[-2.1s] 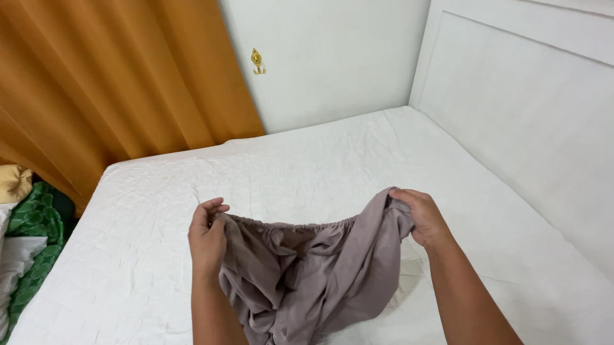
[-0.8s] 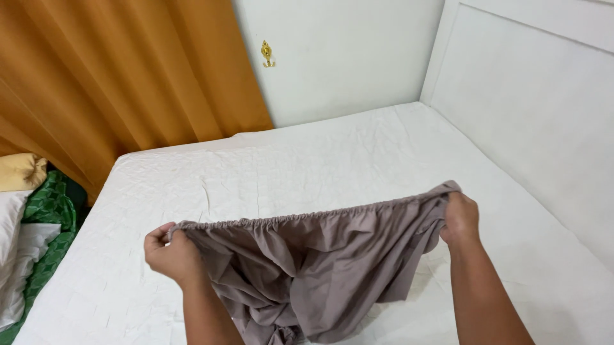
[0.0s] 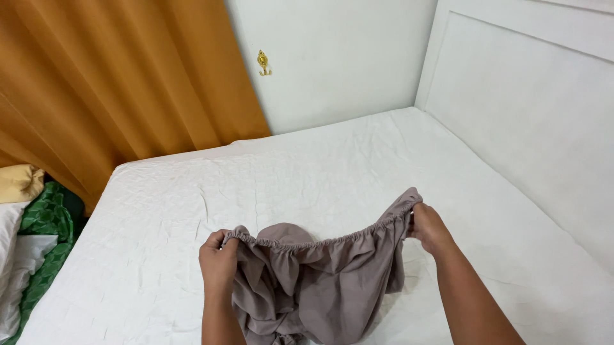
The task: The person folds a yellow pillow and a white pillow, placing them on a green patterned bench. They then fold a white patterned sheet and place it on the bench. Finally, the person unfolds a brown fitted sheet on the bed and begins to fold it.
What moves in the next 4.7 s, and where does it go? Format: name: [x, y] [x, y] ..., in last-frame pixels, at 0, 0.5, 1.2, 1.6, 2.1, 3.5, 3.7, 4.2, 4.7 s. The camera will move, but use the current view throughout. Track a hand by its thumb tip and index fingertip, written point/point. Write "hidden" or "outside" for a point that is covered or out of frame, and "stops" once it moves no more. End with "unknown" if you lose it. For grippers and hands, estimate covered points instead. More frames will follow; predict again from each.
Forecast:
brown fitted sheet: [315, 280] [320, 270] [330, 257] [321, 257] [303, 214] [320, 278] [321, 278] [320, 269] [317, 261]
left hand: [234, 236]/[238, 237] [310, 250]/[325, 231] [370, 266]/[357, 251] [295, 220]/[299, 223] [286, 192]/[286, 169] [340, 213]/[336, 222] [325, 211]/[323, 222] [312, 213]/[308, 212] [299, 179]/[296, 182]
right hand: [416, 201]/[403, 210] [402, 184]/[377, 186] [415, 186]/[387, 179] [417, 186]/[393, 180] [397, 185]/[373, 180] [381, 214]/[371, 208] [384, 218]/[375, 214] [418, 201]/[412, 202] [391, 208]/[388, 206]

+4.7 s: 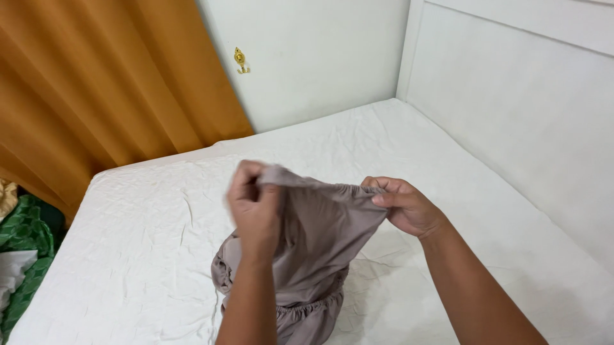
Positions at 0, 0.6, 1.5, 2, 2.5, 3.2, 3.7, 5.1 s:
brown fitted sheet: [302, 254] [298, 264] [310, 219] [343, 241] [354, 260] [383, 230] [387, 242] [350, 223]
left hand: [279, 174]/[277, 177] [321, 184]/[331, 189] [245, 130]/[257, 125] [296, 149]/[308, 149] [387, 177]/[395, 163] [354, 234]/[339, 235] [324, 251]/[319, 258] [373, 232]/[367, 204]
right hand: [372, 198]/[369, 196] [336, 232]/[335, 216] [434, 181]/[419, 178] [447, 169]/[436, 168] [366, 214]/[365, 198] [470, 144]/[465, 137] [471, 155]/[463, 147] [421, 184]/[412, 178]

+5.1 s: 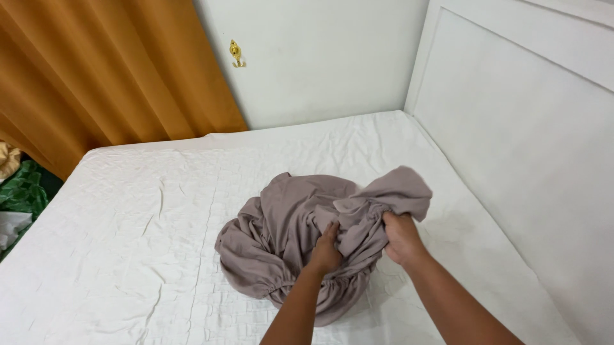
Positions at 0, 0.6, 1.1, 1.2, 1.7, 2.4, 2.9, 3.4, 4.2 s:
brown fitted sheet: [307, 240] [353, 247] [352, 242] [352, 236] [328, 246] [354, 242] [341, 253] [348, 261] [345, 269]
left hand: [335, 251]/[335, 220] [344, 236]/[341, 238] [276, 163]/[289, 153] [278, 150]/[291, 138] [403, 220]/[408, 216] [329, 232]/[329, 227] [385, 231]/[389, 223] [327, 259]/[331, 249] [376, 256]/[388, 249]
right hand: [384, 210]/[377, 201] [453, 201]/[440, 187] [458, 209]/[448, 201] [460, 213]/[450, 205] [403, 235]/[414, 211] [467, 191]/[462, 192] [385, 242]/[384, 222] [474, 230]/[475, 215] [363, 229]/[359, 238]

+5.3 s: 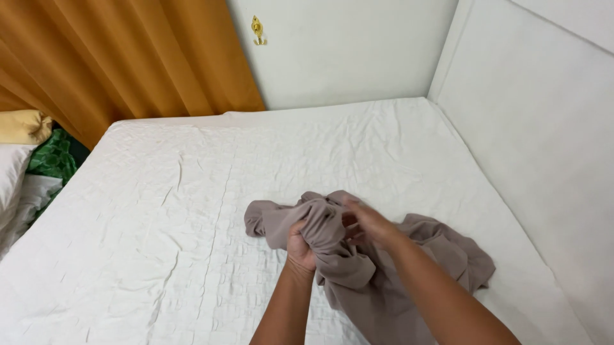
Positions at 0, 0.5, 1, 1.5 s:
brown fitted sheet: [374, 264] [349, 254] [319, 263] [326, 271]
left hand: [307, 216]/[321, 206] [255, 222]/[268, 210] [246, 204]/[240, 213] [257, 211]/[267, 213]
right hand: [343, 202]/[339, 222] [307, 215]/[303, 220] [228, 202]/[236, 188] [195, 261]/[194, 247]

